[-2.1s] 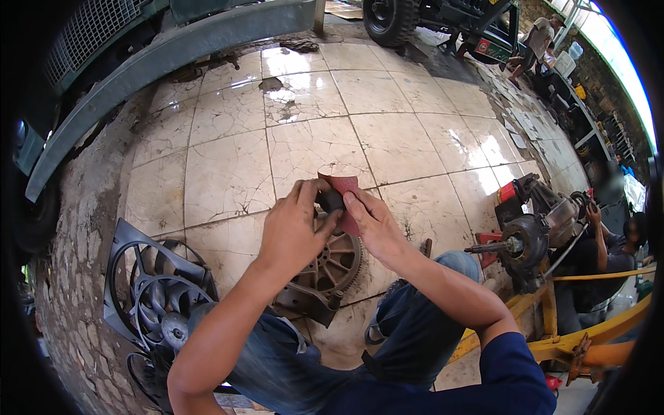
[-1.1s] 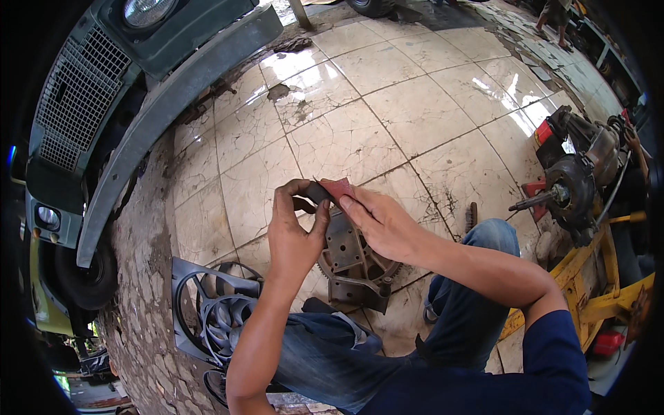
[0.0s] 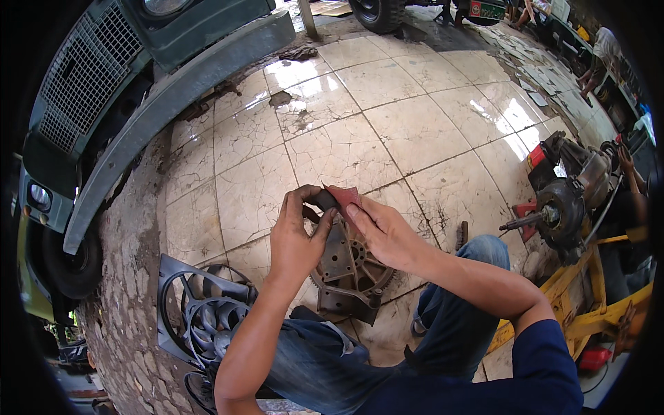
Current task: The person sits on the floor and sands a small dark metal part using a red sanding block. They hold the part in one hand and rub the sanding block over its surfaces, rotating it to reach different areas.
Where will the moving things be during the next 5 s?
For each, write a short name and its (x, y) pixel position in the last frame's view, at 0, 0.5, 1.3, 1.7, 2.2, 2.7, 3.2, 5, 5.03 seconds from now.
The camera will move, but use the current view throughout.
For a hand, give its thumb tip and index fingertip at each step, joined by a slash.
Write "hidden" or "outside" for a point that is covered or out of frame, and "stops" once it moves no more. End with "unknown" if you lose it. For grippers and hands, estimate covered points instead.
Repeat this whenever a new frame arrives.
red folded sandpaper: (345, 197) (349, 196) (349, 198) (356, 188) (355, 192) (341, 196) (334, 187) (329, 192) (331, 192)
left hand: (333, 217)/(316, 194) (341, 215)/(324, 194) (332, 213)/(320, 190) (326, 207)/(317, 181) (329, 212)/(324, 180) (329, 208)/(317, 184) (332, 212)/(320, 189) (331, 213)/(319, 197) (331, 213)/(318, 196)
right hand: (350, 209)/(337, 192) (351, 209)/(338, 189) (350, 213)/(337, 193) (359, 201)/(345, 180) (357, 206)/(339, 176) (350, 213)/(332, 183) (351, 212)/(330, 183) (352, 219)/(330, 191) (352, 218)/(331, 190)

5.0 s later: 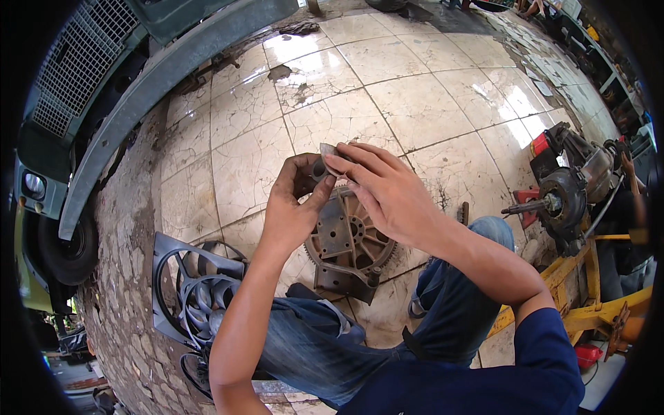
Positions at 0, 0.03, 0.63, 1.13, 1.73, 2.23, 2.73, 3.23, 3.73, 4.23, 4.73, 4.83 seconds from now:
red folded sandpaper: (331, 157) (333, 156) (334, 152) (333, 151) (333, 149) (330, 160) (348, 161) (339, 164) (337, 160) (334, 163) stops
left hand: (331, 181)/(319, 163) (331, 180)/(318, 162) (332, 176)/(315, 156) (331, 175)/(316, 151) (326, 165)/(313, 149) (327, 169)/(312, 158) (331, 173)/(315, 160) (331, 174)/(315, 160) (330, 172)/(318, 162) (333, 168)/(323, 160) (338, 177)/(330, 165) (337, 175)/(329, 165)

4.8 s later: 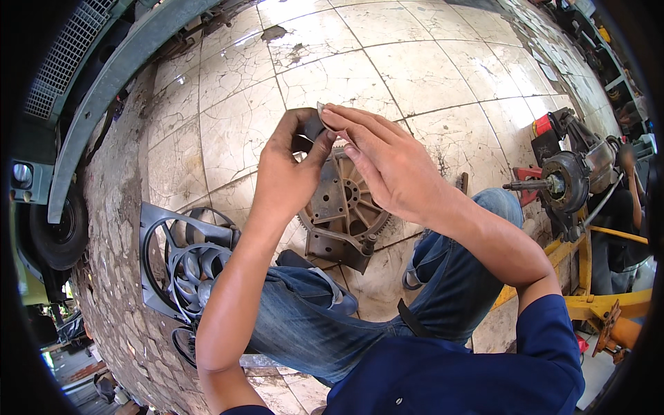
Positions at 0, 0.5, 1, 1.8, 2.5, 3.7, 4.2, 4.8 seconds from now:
small dark cylindrical bushing: (314, 127) (333, 135) (337, 139) (316, 134) (337, 143) (326, 129) (327, 128) (334, 130)
red folded sandpaper: (331, 122) (337, 119) (338, 121) (334, 128) (342, 124) (351, 118) (352, 116) (356, 114)
left hand: (335, 136)/(327, 124) (341, 144)/(336, 136) (345, 141)/(338, 135) (332, 146)/(319, 138) (342, 151)/(333, 137) (338, 141)/(326, 127) stops
right hand: (350, 150)/(330, 114) (350, 143)/(333, 107) (352, 144)/(334, 109) (349, 150)/(331, 119) (352, 143)/(334, 115) (360, 135)/(340, 109) (361, 131)/(340, 107) (364, 126)/(342, 109)

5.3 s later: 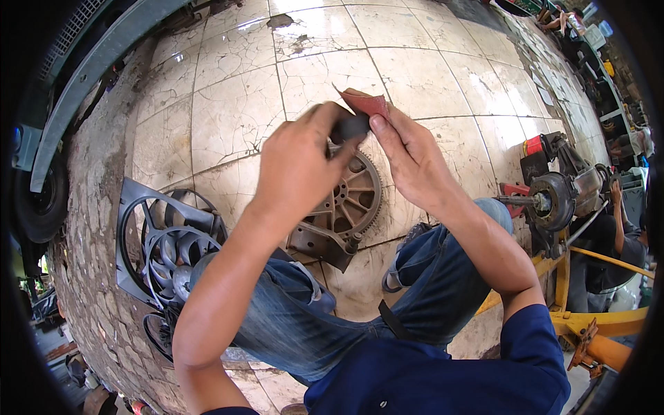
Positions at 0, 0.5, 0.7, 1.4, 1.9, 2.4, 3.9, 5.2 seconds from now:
small dark cylindrical bushing: (352, 128) (353, 131) (341, 124) (348, 125) (339, 112) (342, 113) (334, 108) (340, 122)
left hand: (349, 138)/(335, 122) (355, 143)/(336, 128) (348, 140)/(329, 127) (354, 134)/(337, 124) (350, 121)/(337, 116) (352, 119)/(339, 109) (348, 124)/(335, 111) (353, 133)/(340, 125)

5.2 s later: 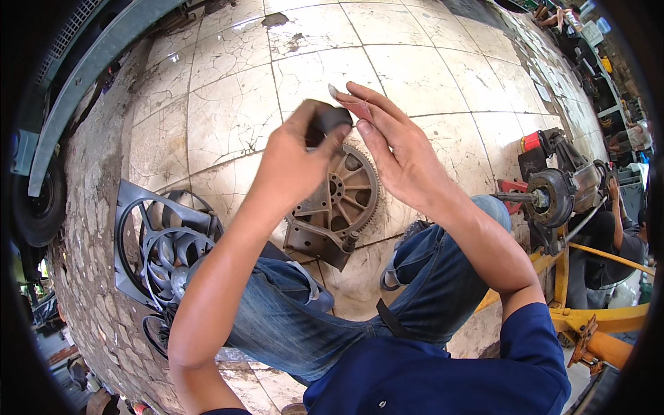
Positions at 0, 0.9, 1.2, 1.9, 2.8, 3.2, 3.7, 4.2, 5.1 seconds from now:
small dark cylindrical bushing: (334, 120) (336, 123) (339, 125) (339, 123) (339, 131) (338, 134) (335, 129) (328, 124) (324, 115)
left hand: (347, 131)/(334, 123) (346, 129)/(334, 125) (350, 136)/(333, 124) (343, 131)/(332, 122) (350, 140)/(334, 131) (343, 143)/(330, 126) (341, 137)/(333, 125) (337, 136)/(328, 126) (335, 124)/(325, 122)

